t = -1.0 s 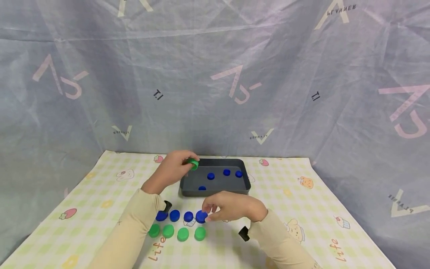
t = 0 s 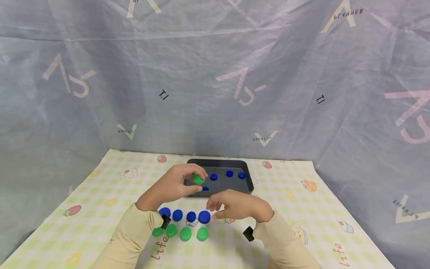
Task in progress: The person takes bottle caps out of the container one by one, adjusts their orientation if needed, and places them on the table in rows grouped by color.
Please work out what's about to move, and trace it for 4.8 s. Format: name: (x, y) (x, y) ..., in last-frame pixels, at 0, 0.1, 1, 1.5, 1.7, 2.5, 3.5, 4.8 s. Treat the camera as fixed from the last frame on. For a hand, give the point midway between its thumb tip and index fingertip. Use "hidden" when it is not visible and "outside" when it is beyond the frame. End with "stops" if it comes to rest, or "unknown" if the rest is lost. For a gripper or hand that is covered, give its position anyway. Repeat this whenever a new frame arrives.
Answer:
green bottle cap: (198, 179) (198, 180) (204, 184) (208, 189) (212, 187) (215, 231) (217, 233) (219, 234)
left hand: (203, 185) (204, 187) (207, 189) (212, 195) (208, 188) (200, 181) (206, 180) (214, 178)
right hand: (210, 215) (211, 214) (210, 189) (208, 191) (211, 190) (216, 236) (215, 233) (219, 224)

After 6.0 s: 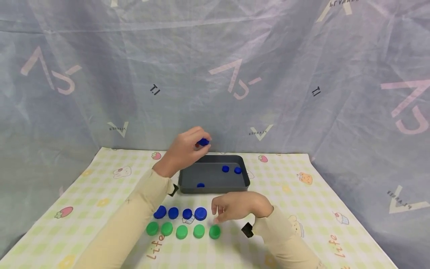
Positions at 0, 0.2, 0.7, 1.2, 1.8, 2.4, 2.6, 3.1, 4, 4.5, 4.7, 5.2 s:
blue bottle cap: (203, 142) (197, 153) (192, 167) (202, 169) (212, 177) (210, 197) (214, 210) (213, 214) stops
left hand: (210, 144) (204, 155) (201, 172) (205, 172) (212, 178) (209, 172) (211, 176) (211, 178) (199, 159) (224, 137) (227, 145) (226, 170)
right hand: (215, 219) (215, 220) (213, 214) (212, 180) (210, 179) (209, 200) (214, 212) (213, 218) (211, 215) (213, 207) (214, 204) (216, 205)

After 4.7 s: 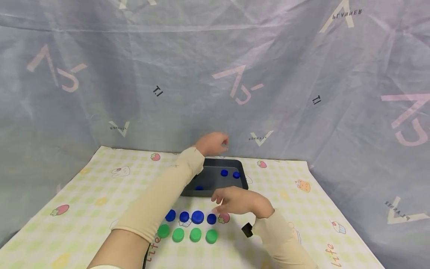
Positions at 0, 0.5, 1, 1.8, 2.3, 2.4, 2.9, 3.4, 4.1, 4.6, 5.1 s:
blue bottle cap: (224, 173) (224, 173) (224, 176) (220, 146) (208, 159) (206, 160) (199, 171) (205, 182) (211, 186) (221, 201) (221, 217)
left hand: (227, 149) (225, 174) (220, 178) (222, 151) (205, 169) (204, 171) (204, 173) (208, 185) (208, 185) (204, 184) (204, 184)
right hand: (213, 208) (215, 209) (214, 211) (216, 208) (211, 209) (211, 208) (211, 200) (216, 181) (210, 187) (220, 202) (224, 217)

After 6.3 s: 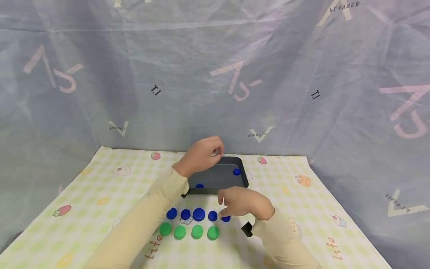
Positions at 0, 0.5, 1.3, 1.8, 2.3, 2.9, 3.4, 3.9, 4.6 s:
blue bottle cap: (236, 172) (236, 172) (242, 175) hidden hidden hidden (227, 156) (211, 162) (210, 179)
left hand: (222, 155) (233, 165) (240, 178) (241, 179) (238, 179) (232, 179) (229, 160) (214, 164) (214, 184)
right hand: (221, 213) (226, 205) (227, 205) (227, 205) (225, 207) (223, 209) (223, 215) (224, 211) (214, 184)

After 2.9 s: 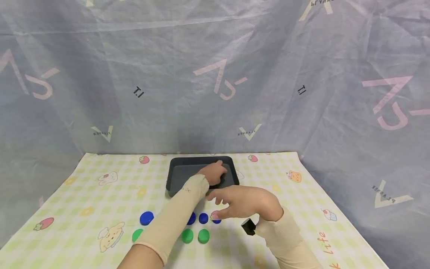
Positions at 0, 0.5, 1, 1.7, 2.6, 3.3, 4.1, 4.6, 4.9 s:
blue bottle cap: hidden (213, 157) (193, 164) (191, 182) (196, 182) (219, 197) (226, 215) stops
left hand: (222, 179) (217, 160) (200, 166) (198, 186) (198, 183) (197, 182) (197, 186) (203, 174) (201, 179)
right hand: (210, 211) (210, 217) (210, 214) (199, 186) (197, 184) (221, 199) (229, 217) (223, 209) (220, 208)

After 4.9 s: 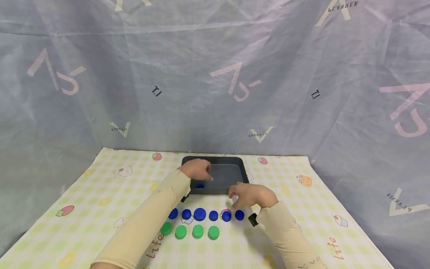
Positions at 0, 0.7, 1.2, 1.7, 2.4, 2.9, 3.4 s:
blue bottle cap: (200, 186) (202, 183) (203, 181) (206, 168) (204, 188) (204, 185) (219, 180)
left hand: (212, 177) (205, 183) (207, 181) (212, 175) (208, 188) (207, 182) (205, 180)
right hand: (231, 206) (228, 208) (228, 206) (225, 201) (212, 192) (209, 182) (216, 181)

